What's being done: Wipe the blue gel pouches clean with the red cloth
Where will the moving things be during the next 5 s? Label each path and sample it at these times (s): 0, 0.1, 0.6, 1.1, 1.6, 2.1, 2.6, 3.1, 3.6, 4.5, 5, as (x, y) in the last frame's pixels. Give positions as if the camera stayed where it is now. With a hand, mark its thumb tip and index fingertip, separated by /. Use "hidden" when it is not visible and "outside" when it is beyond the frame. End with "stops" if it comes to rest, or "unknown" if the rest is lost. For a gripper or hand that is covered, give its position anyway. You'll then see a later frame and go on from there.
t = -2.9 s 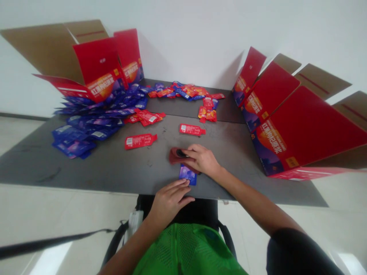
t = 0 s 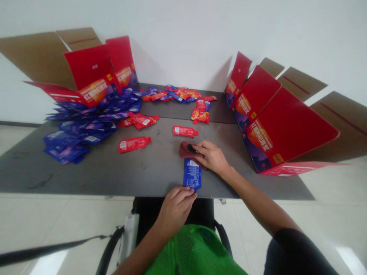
red cloth with black handle: (190, 151) (184, 165) (181, 162) (185, 158) (182, 161) (183, 156) (186, 150) (188, 149) (186, 156) (206, 140) (210, 141)
left hand: (193, 201)/(200, 194) (193, 201)/(199, 195) (193, 200)/(199, 195) (192, 201)/(199, 195) (192, 201)/(199, 195) (192, 201)/(199, 195) (192, 201)/(199, 195) (192, 201)/(199, 195) (192, 201)/(200, 194) (197, 198)/(201, 180) (198, 200)/(197, 184)
right hand: (192, 157)/(190, 149) (189, 169)/(185, 161) (187, 166)/(183, 157) (189, 161)/(187, 153) (186, 164)/(184, 155) (186, 161)/(184, 152) (188, 157)/(186, 148) (189, 153)/(188, 146) (188, 159)/(186, 152) (208, 142)/(208, 136) (210, 139)/(211, 135)

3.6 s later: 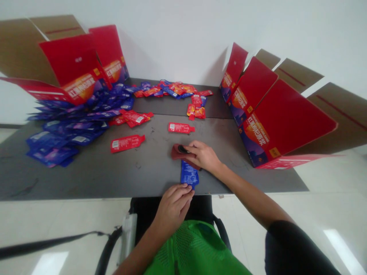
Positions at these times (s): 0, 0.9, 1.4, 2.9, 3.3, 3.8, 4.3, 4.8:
red cloth with black handle: (182, 154) (202, 136) (206, 137) (207, 138) (206, 138) (206, 139) (202, 140) (182, 146)
blue gel pouch: (189, 173) (190, 169) (190, 172) (2, 142) (26, 133) hidden hidden hidden
left hand: (190, 199)/(197, 192) (195, 196)/(198, 177) (196, 198)/(194, 182) (17, 137)/(21, 140) (36, 130)/(38, 136) (40, 134)/(38, 131) (23, 126)/(35, 122) (178, 113)/(174, 121)
right hand: (185, 157)/(183, 149) (204, 138)/(204, 133) (206, 136)/(207, 131) (206, 137)/(209, 134) (206, 138)/(208, 135) (206, 139)/(209, 136) (203, 139)/(205, 136) (186, 150)/(182, 143)

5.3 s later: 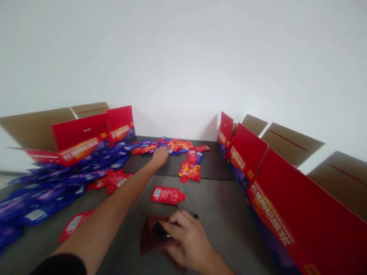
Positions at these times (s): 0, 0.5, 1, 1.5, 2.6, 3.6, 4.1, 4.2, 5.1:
red cloth with black handle: (156, 235) (155, 232) (159, 231) (191, 221) (196, 214) (140, 232) (136, 226) (117, 264) (136, 222)
blue gel pouch: hidden (167, 150) (164, 144) (181, 185) (139, 270) (142, 270) (141, 269) outside (143, 263)
left hand: (171, 156)/(170, 151) (167, 150)/(166, 146) (166, 152)/(166, 150) (179, 198)/(178, 193) outside outside outside stops
right hand: (162, 246)/(157, 227) (157, 248)/(155, 224) (162, 242)/(160, 223) (186, 215)/(182, 208) (195, 213)/(194, 204) (140, 243)/(141, 224) (136, 237)/(138, 220) (123, 274)/(122, 251) (138, 229)/(139, 216)

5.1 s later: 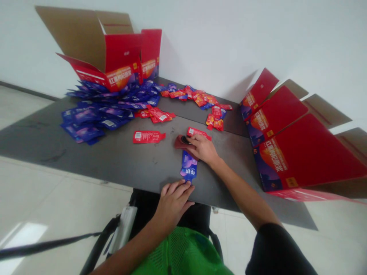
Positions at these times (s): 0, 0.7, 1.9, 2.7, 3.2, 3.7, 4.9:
red cloth with black handle: (183, 144) (183, 151) (206, 139) (219, 141) (212, 142) (186, 160) (193, 151)
blue gel pouch: (189, 164) (189, 168) (190, 165) (192, 155) (195, 167) (192, 171) (192, 168)
left hand: (193, 201)/(194, 188) (193, 202)/(194, 188) (194, 192)/(195, 181) (189, 165)/(190, 155) (189, 195)/(193, 181) (189, 202)/(191, 184) (187, 201)/(192, 185)
right hand: (186, 148)/(185, 141) (186, 156)/(184, 147) (208, 141)/(208, 135) (220, 139)/(219, 135) (213, 142)/(212, 136) (189, 162)/(188, 154) (195, 157)/(194, 148)

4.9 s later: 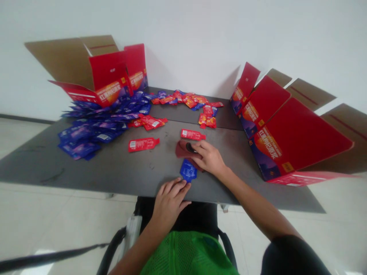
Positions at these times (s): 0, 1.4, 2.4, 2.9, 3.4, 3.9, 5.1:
red cloth with black handle: (187, 150) (190, 147) (184, 153) (180, 170) (205, 140) (209, 141) (208, 146)
blue gel pouch: (189, 168) (189, 166) (189, 169) (189, 168) (191, 165) (192, 161) (74, 134)
left hand: (188, 201)/(190, 184) (189, 200)/(191, 186) (189, 201)/(191, 186) (189, 201)/(190, 187) (192, 178)/(194, 175) (197, 172)/(192, 165) (82, 131)/(71, 129)
right hand: (190, 156)/(187, 147) (192, 151)/(190, 144) (186, 156)/(184, 149) (184, 171)/(180, 164) (207, 142)/(206, 136) (211, 141)/(210, 135) (208, 144)/(207, 140)

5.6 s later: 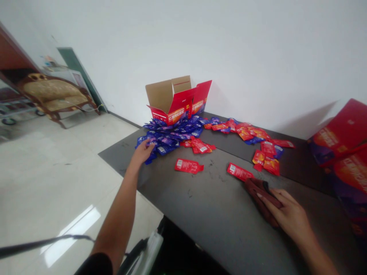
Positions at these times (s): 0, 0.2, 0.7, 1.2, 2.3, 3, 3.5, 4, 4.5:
red cloth with black handle: (262, 199) (262, 200) (262, 200) (257, 206) (261, 216) (264, 212) (270, 207) (275, 203) (275, 201)
blue gel pouch: (278, 152) (278, 152) (278, 152) (278, 152) hidden (324, 155) (322, 246) (234, 225) (240, 228)
left hand: (154, 143)/(152, 140) (155, 145)/(152, 141) (151, 146)/(152, 144) (255, 186)/(244, 193) (298, 158)/(294, 152) (319, 156)/(313, 153) (320, 221)/(319, 224) (234, 211)/(232, 194) outside/(233, 259)
right hand: (263, 198)/(263, 191) (264, 199)/(263, 190) (262, 197)/(261, 188) (255, 203)/(252, 194) (254, 208)/(252, 201) (261, 207)/(255, 197) unknown

